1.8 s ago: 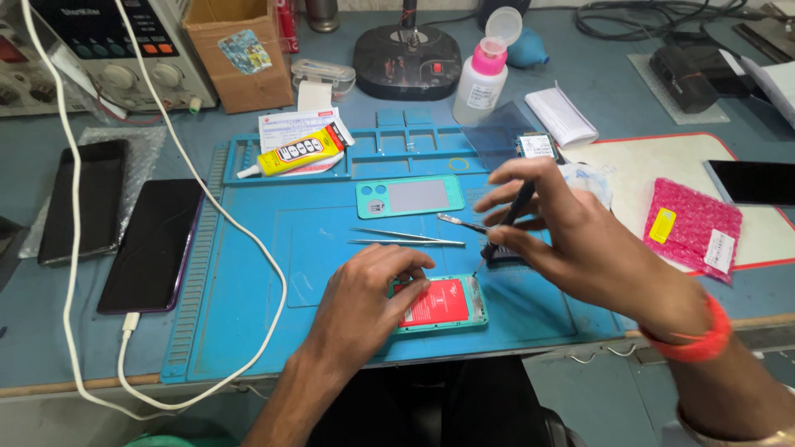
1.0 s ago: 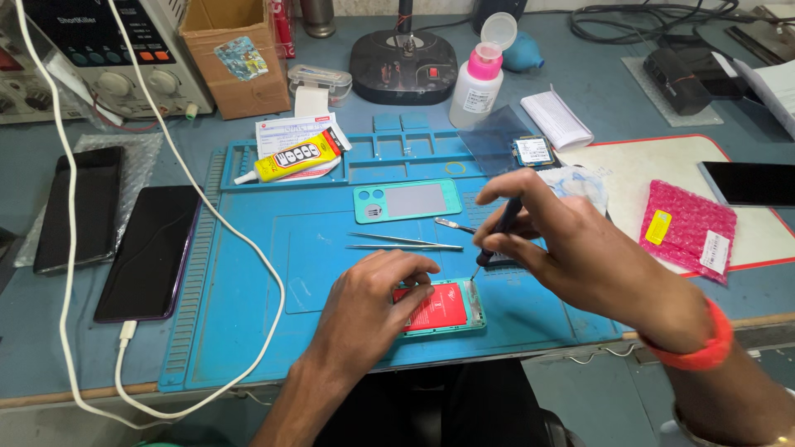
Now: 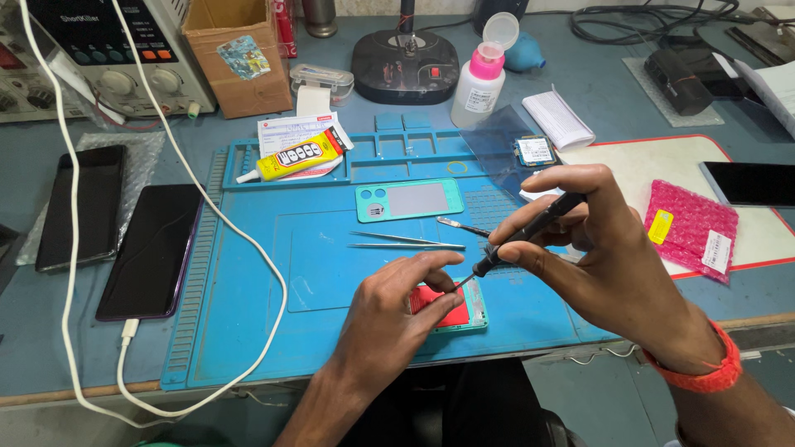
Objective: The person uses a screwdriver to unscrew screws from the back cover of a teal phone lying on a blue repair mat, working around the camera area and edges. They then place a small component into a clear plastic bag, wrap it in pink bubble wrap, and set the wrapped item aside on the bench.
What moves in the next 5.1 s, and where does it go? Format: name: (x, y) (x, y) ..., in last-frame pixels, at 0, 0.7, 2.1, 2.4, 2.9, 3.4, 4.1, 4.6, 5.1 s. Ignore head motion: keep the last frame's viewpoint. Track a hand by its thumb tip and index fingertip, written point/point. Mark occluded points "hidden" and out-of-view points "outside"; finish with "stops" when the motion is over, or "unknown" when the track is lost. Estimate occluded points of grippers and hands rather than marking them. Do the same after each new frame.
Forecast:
black precision screwdriver: (520, 237) (536, 281) (522, 296) (526, 290) (526, 285) (530, 284) (524, 292) (518, 299) (522, 285)
left hand: (461, 301)/(459, 260) (467, 339)/(496, 285) (392, 325)/(389, 266) (381, 351)/(373, 259) (374, 361)/(381, 269) (376, 351)/(378, 270) stops
right hand: (507, 253)/(534, 185) (541, 301)/(545, 242) (535, 320)/(516, 277) (532, 314)/(521, 266) (525, 293)/(525, 257) (528, 302)/(526, 248) (521, 312)/(519, 265) (513, 321)/(512, 290) (524, 306)/(524, 257)

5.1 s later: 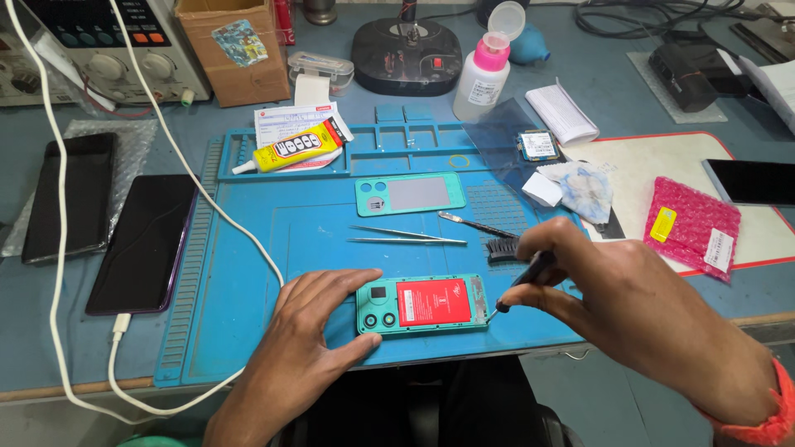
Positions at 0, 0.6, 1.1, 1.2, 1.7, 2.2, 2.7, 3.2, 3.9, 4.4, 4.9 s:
black precision screwdriver: (523, 282) (522, 298) (522, 297) (526, 281) (572, 255) (563, 254) (561, 256) (554, 258) (548, 258) (482, 243) (457, 252)
teal phone with red battery: (421, 304) (421, 304) (421, 305) (419, 304) (426, 300) (426, 292) (452, 274) stops
left hand: (378, 344)/(377, 270) (379, 343)/(375, 276) (377, 344)/(376, 274) (377, 344)/(375, 275) (392, 333)/(390, 271) (394, 330)/(387, 277) (416, 281)/(412, 242) (374, 205)/(373, 199) (386, 198)/(377, 192) (398, 294)/(396, 268) (387, 304)/(390, 273)
right hand: (525, 303)/(525, 253) (535, 323)/(521, 281) (522, 321)/(534, 277) (516, 297)/(540, 249) (557, 270)/(591, 212) (549, 267)/(580, 213) (547, 269)/(577, 213) (542, 271)/(568, 215) (534, 268)/(560, 212) (474, 255)/(502, 197) (451, 263)/(470, 207)

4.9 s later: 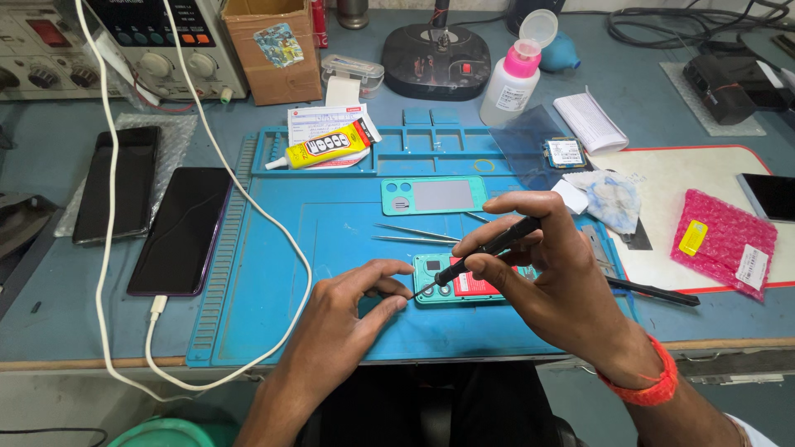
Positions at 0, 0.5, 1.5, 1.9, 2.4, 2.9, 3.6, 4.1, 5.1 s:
black precision screwdriver: (478, 255) (479, 252) (444, 268) (438, 271) (447, 262) (455, 263) (450, 269) (442, 278) (447, 277)
left hand: (405, 303)/(409, 272) (407, 303)/(409, 269) (400, 328)/(413, 270) (418, 317)/(406, 308) (417, 313)/(407, 305) (414, 313)/(404, 305) (394, 297)/(386, 295) (395, 297)/(395, 275) (415, 309)/(414, 268)
right hand: (472, 265)/(494, 210) (475, 266)/(496, 210) (454, 286)/(429, 241) (439, 285)/(424, 242) (441, 282)/(437, 240) (447, 280)/(448, 223) (437, 289)/(438, 247) (437, 293)/(439, 268) (442, 295)/(444, 265)

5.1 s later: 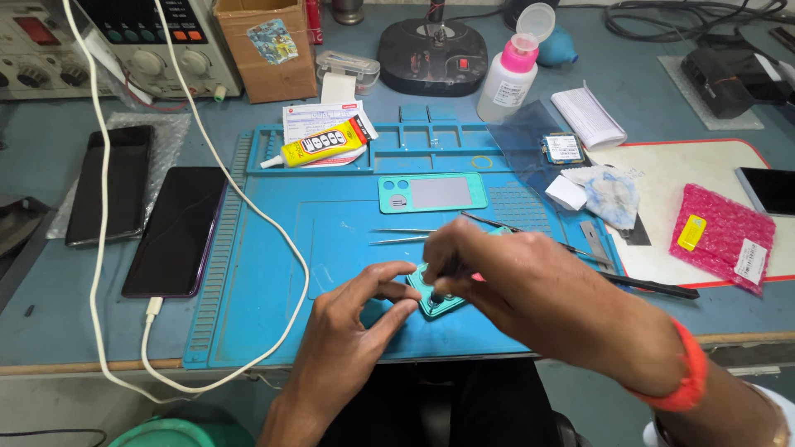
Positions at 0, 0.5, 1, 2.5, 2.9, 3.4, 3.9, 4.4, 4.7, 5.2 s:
black precision screwdriver: (446, 276) (511, 244) (521, 243) (498, 265) (498, 259) (484, 240) (493, 252) stops
left hand: (414, 308)/(412, 266) (434, 309)/(427, 268) (440, 305)/(430, 253) (448, 329)/(465, 259) (435, 308)/(445, 247) (447, 320)/(441, 247) (444, 321)/(442, 254) stops
right hand: (440, 294)/(443, 263) (505, 245)/(539, 197) (518, 246)/(555, 193) (495, 281)/(509, 233) (492, 278)/(503, 219) (495, 276)/(470, 254) (488, 282)/(492, 194) (488, 274)/(481, 202) (479, 277)/(479, 206) (482, 278)/(487, 208)

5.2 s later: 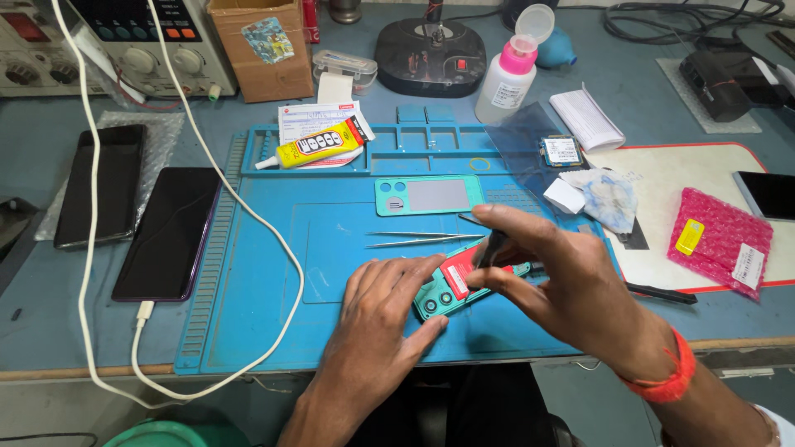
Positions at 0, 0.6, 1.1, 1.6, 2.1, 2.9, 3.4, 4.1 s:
black precision screwdriver: (487, 258) (491, 267) (491, 270) (495, 258) (577, 226) (576, 237) (571, 238) (553, 252)
left hand: (442, 323)/(440, 258) (443, 324)/(439, 259) (444, 324)/(440, 259) (444, 324)/(440, 257) (424, 324)/(430, 262) (401, 204)/(395, 201) (473, 288)/(472, 256) (475, 304)/(476, 273)
right hand: (479, 281)/(485, 211) (488, 287)/(489, 221) (487, 296)/(493, 233) (492, 280)/(496, 211) (560, 233)/(630, 157) (554, 248)/(620, 178) (557, 252)/(629, 180) (538, 270)/(594, 196)

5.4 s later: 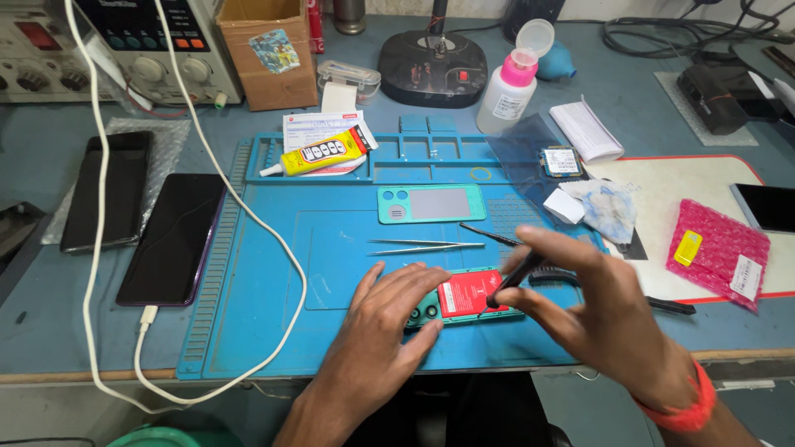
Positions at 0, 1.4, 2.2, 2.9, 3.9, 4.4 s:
left hand: (441, 328)/(446, 277) (438, 328)/(411, 229) (437, 332)/(414, 235) stops
right hand: (507, 302)/(528, 232) (507, 308)/(511, 243) (504, 303)/(515, 236) (494, 305)/(513, 229) (488, 311)/(507, 234) (498, 304)/(531, 231)

